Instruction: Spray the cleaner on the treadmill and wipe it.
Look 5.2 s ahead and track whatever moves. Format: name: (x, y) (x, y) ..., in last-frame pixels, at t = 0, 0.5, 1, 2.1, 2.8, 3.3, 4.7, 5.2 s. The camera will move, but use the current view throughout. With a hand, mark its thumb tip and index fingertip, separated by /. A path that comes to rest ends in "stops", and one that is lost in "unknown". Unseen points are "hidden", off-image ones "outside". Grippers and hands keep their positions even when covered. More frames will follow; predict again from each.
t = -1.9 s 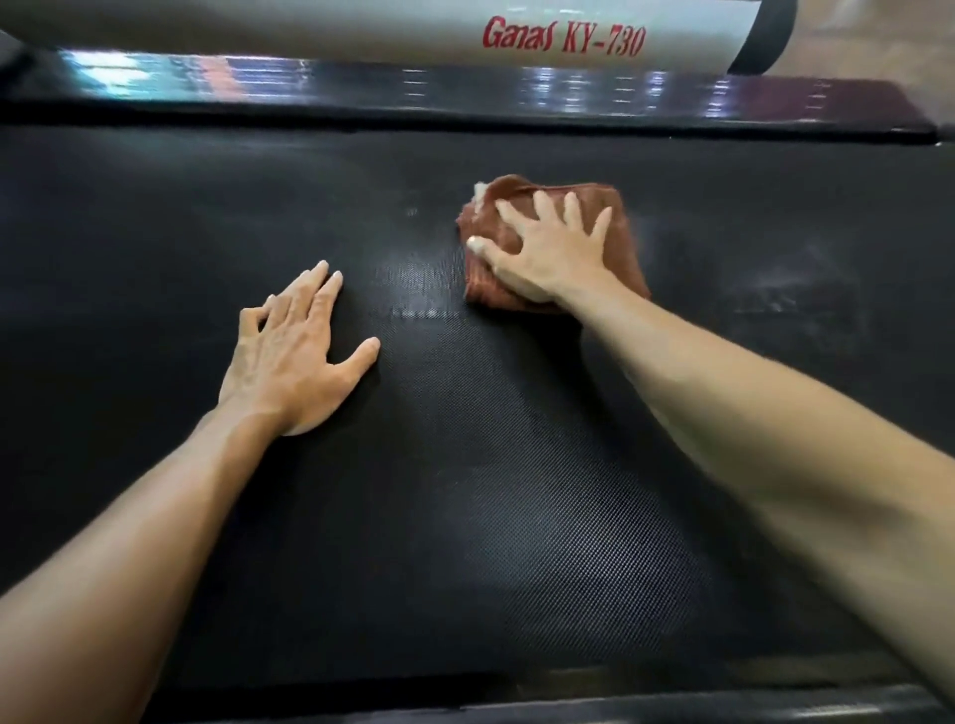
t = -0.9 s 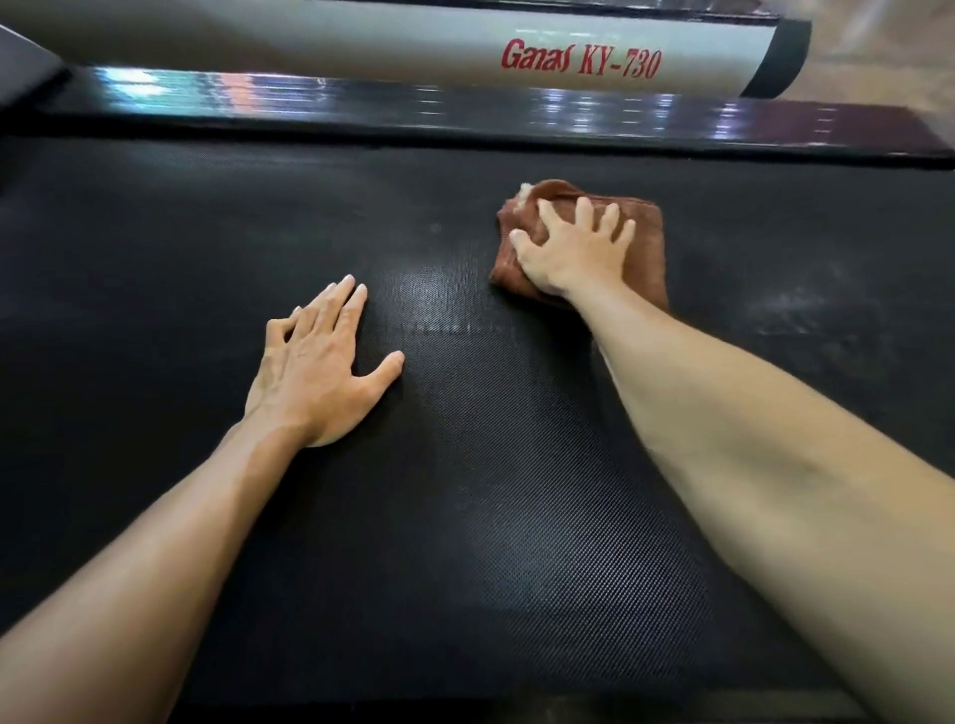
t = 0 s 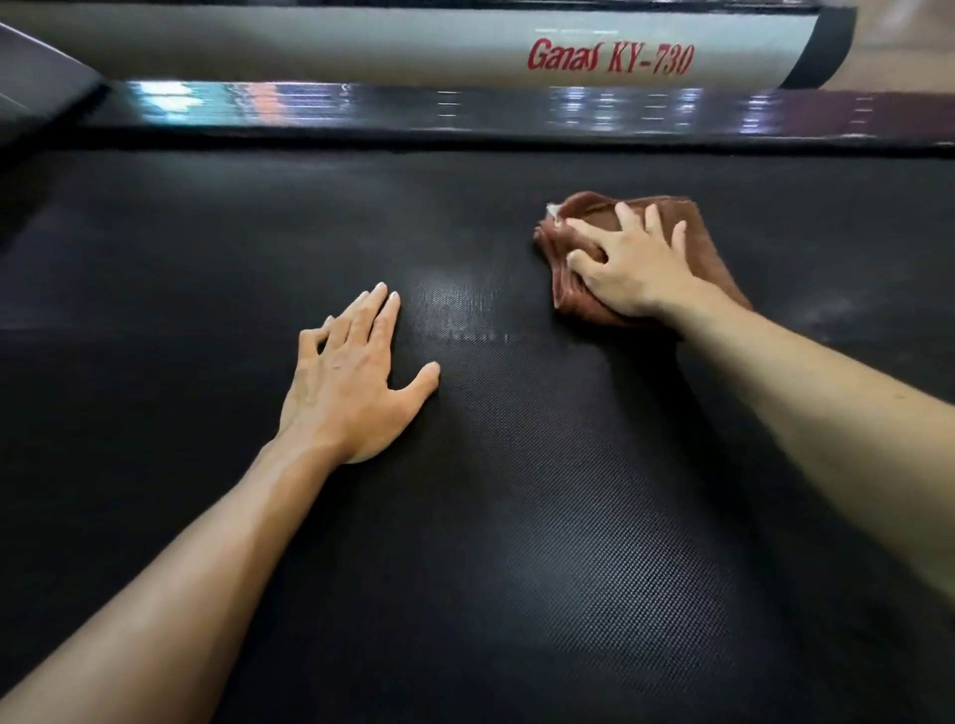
brown folded cloth: (634, 261) (605, 256) (594, 256) (532, 215) (464, 222) (534, 248) (647, 230) (620, 218)
right hand: (574, 255)/(575, 223) (542, 259)/(534, 229) (531, 259)/(516, 235) (467, 208)/(475, 193) (405, 225)/(391, 202) (473, 246)/(465, 221) (579, 206)/(612, 191) (551, 213)/(579, 185)

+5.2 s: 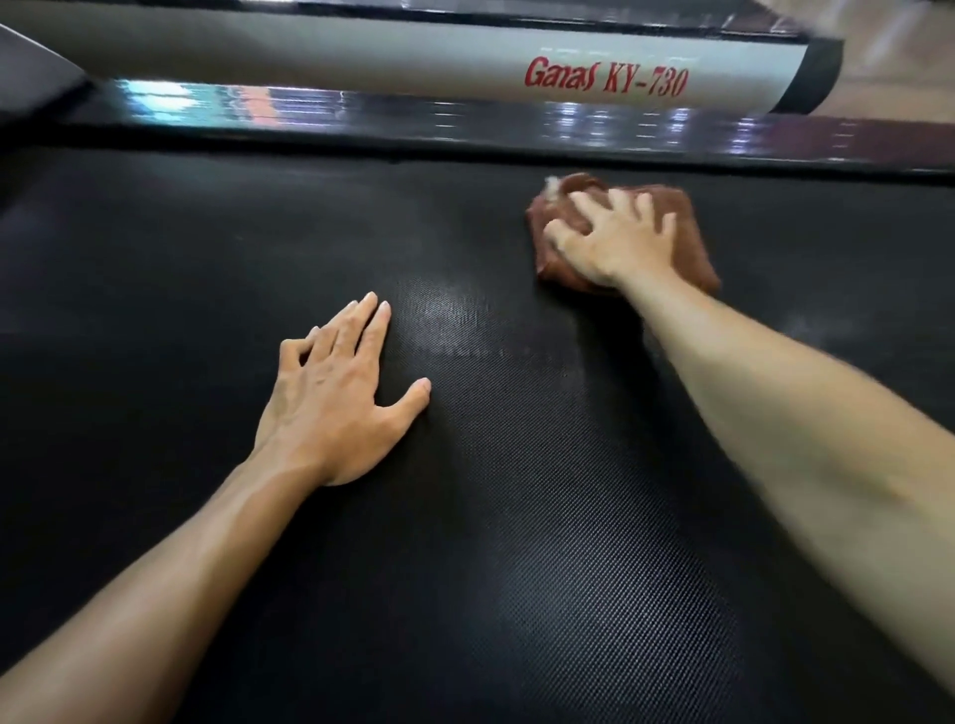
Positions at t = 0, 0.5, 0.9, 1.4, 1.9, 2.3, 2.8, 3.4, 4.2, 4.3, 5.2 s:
brown folded cloth: (619, 234) (536, 231) (565, 274) (632, 322) (665, 332) (661, 307) (620, 539) outside outside outside outside
left hand: (425, 375)/(384, 295) (424, 375)/(385, 294) (425, 375)/(384, 294) (425, 373)/(380, 296) (422, 372)/(381, 294) (422, 372)/(377, 297) (398, 400)/(355, 337) (771, 523)/(706, 419) (748, 522)/(694, 429) (742, 521)/(695, 429) (801, 413)/(738, 342)
right hand: (550, 227)/(578, 200) (465, 226)/(492, 196) (482, 268)/(508, 229) (550, 306)/(575, 266) (580, 315)/(608, 277) (584, 288)/(614, 260) (505, 529)/(529, 436) (868, 465)/(889, 407) (882, 620)/(858, 501) (917, 595)/(907, 491) (868, 399)/(872, 342)

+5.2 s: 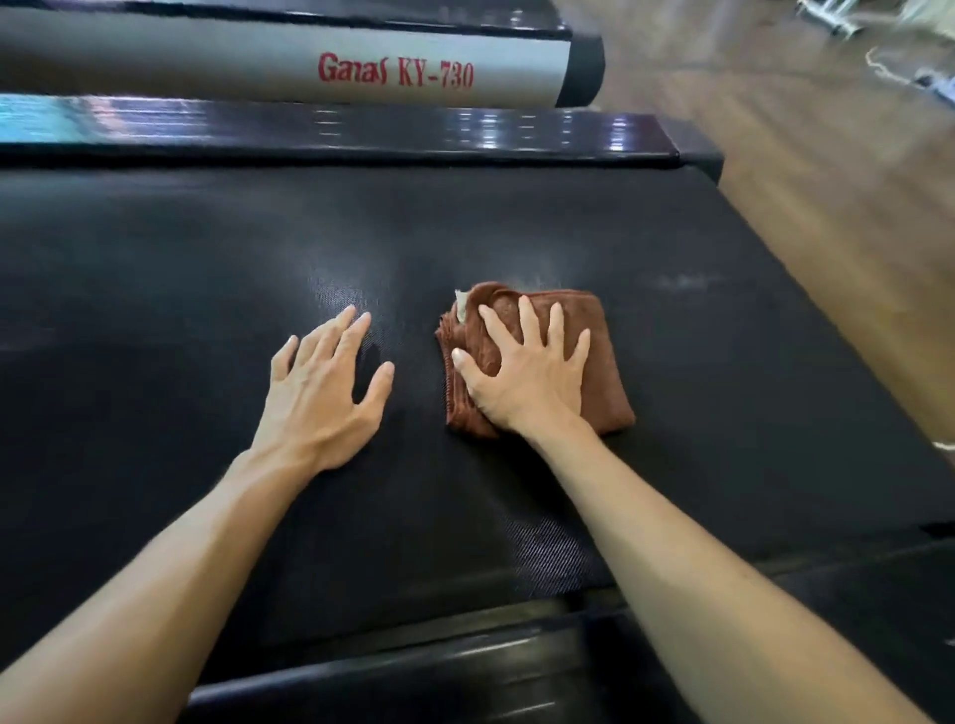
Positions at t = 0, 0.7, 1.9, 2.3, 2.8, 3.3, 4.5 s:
brown folded cloth: (534, 360) (609, 482) (534, 481) (502, 397) (507, 426) (533, 453) (600, 401)
left hand: (383, 364)/(362, 313) (438, 487)/(399, 422) (373, 477)/(348, 411) stops
right hand: (458, 348)/(487, 303) (524, 486)/(541, 411) (451, 499)/(452, 425) (429, 410)/(440, 356) (432, 437)/(435, 378) (460, 469)/(458, 404) (525, 404)/(545, 351)

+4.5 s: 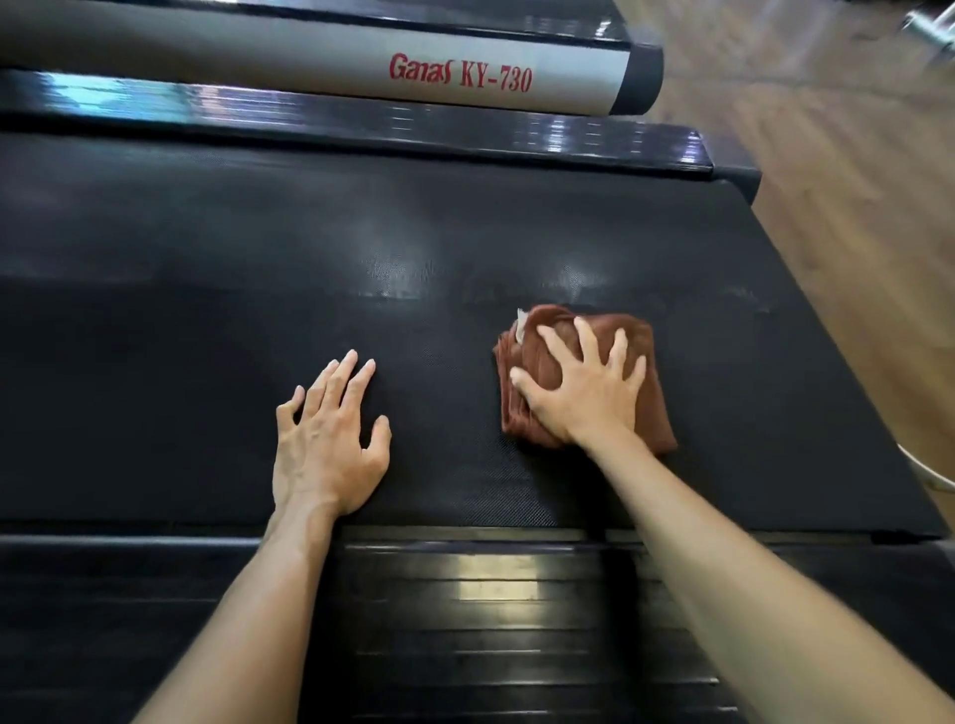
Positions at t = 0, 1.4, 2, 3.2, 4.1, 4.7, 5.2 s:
brown folded cloth: (582, 379) (590, 401) (575, 351) (500, 317) (607, 360) (623, 410) (637, 448)
right hand: (513, 372)/(542, 331) (525, 396)/(547, 350) (519, 331)/(548, 303) (439, 314)/(455, 282) (549, 341)/(575, 312) (560, 390)/(583, 353) (573, 427)/(595, 385)

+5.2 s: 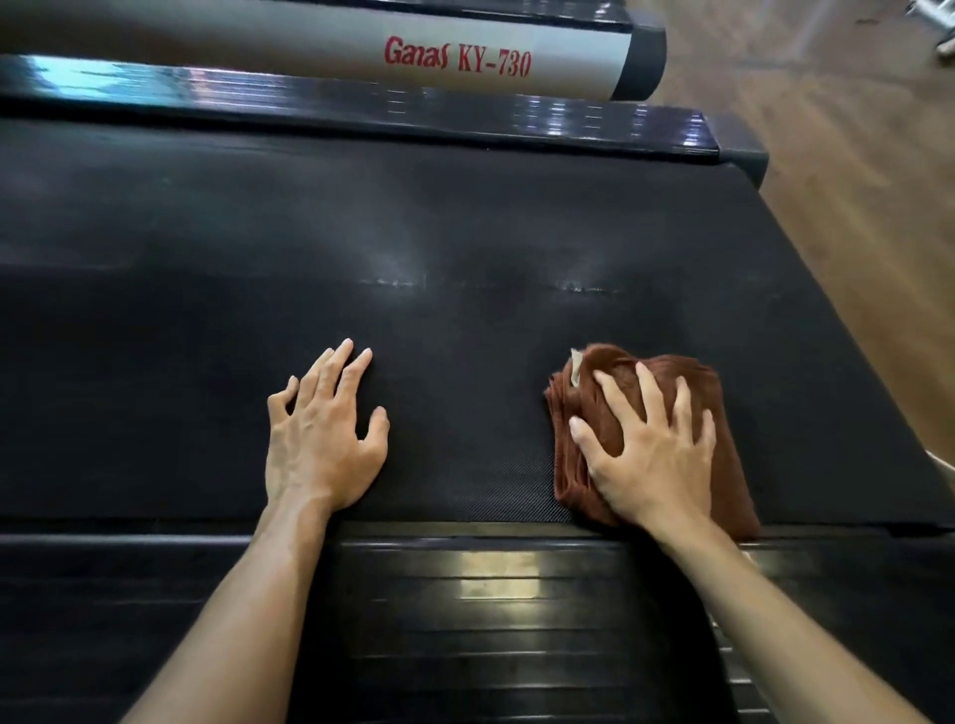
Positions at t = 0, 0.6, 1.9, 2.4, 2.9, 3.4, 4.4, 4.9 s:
brown folded cloth: (646, 439) (623, 305) (558, 396) (539, 396) (589, 408) (694, 390) (739, 397) (752, 403)
left hand: (375, 407)/(361, 348) (376, 405)/(363, 348) (376, 408)/(361, 350) (377, 409)/(364, 351) (380, 408)/(363, 351) (587, 385)/(581, 331) stops
right hand: (579, 417)/(601, 374) (569, 289)/(593, 269) (493, 395)/(504, 345) (470, 398)/(483, 345) (522, 403)/(537, 346) (635, 382)/(648, 334) (682, 399)/(671, 344) (694, 408)/(683, 351)

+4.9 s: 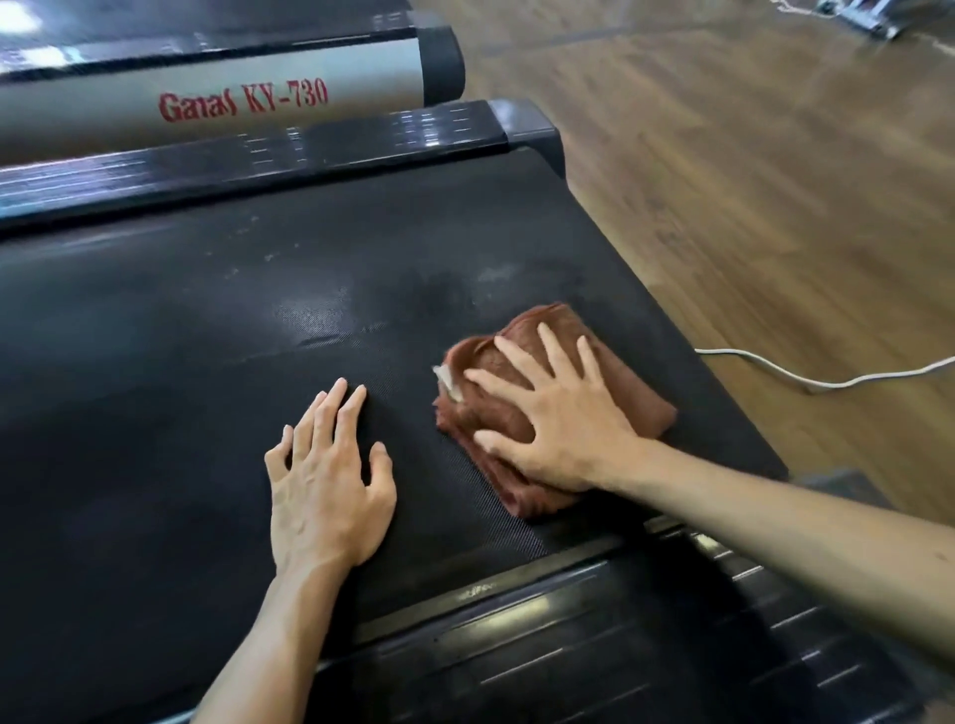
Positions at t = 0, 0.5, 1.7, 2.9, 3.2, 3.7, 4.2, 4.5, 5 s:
brown folded cloth: (548, 408) (558, 374) (542, 391) (540, 361) (549, 407) (603, 348) (603, 350) (650, 416) (682, 411)
left hand: (374, 444)/(354, 389) (374, 447)/(357, 391) (376, 446)/(358, 390) (376, 446)/(358, 385) (375, 442)/(353, 391) (463, 430)/(439, 369) stops
right hand: (483, 435)/(475, 368) (489, 392)/(494, 332) (489, 423)/(471, 355) (470, 382)/(473, 322) (484, 432)/(477, 365) (528, 352)/(545, 303) (529, 348)/(550, 299) (571, 424)/(584, 361) (606, 391)/(640, 344)

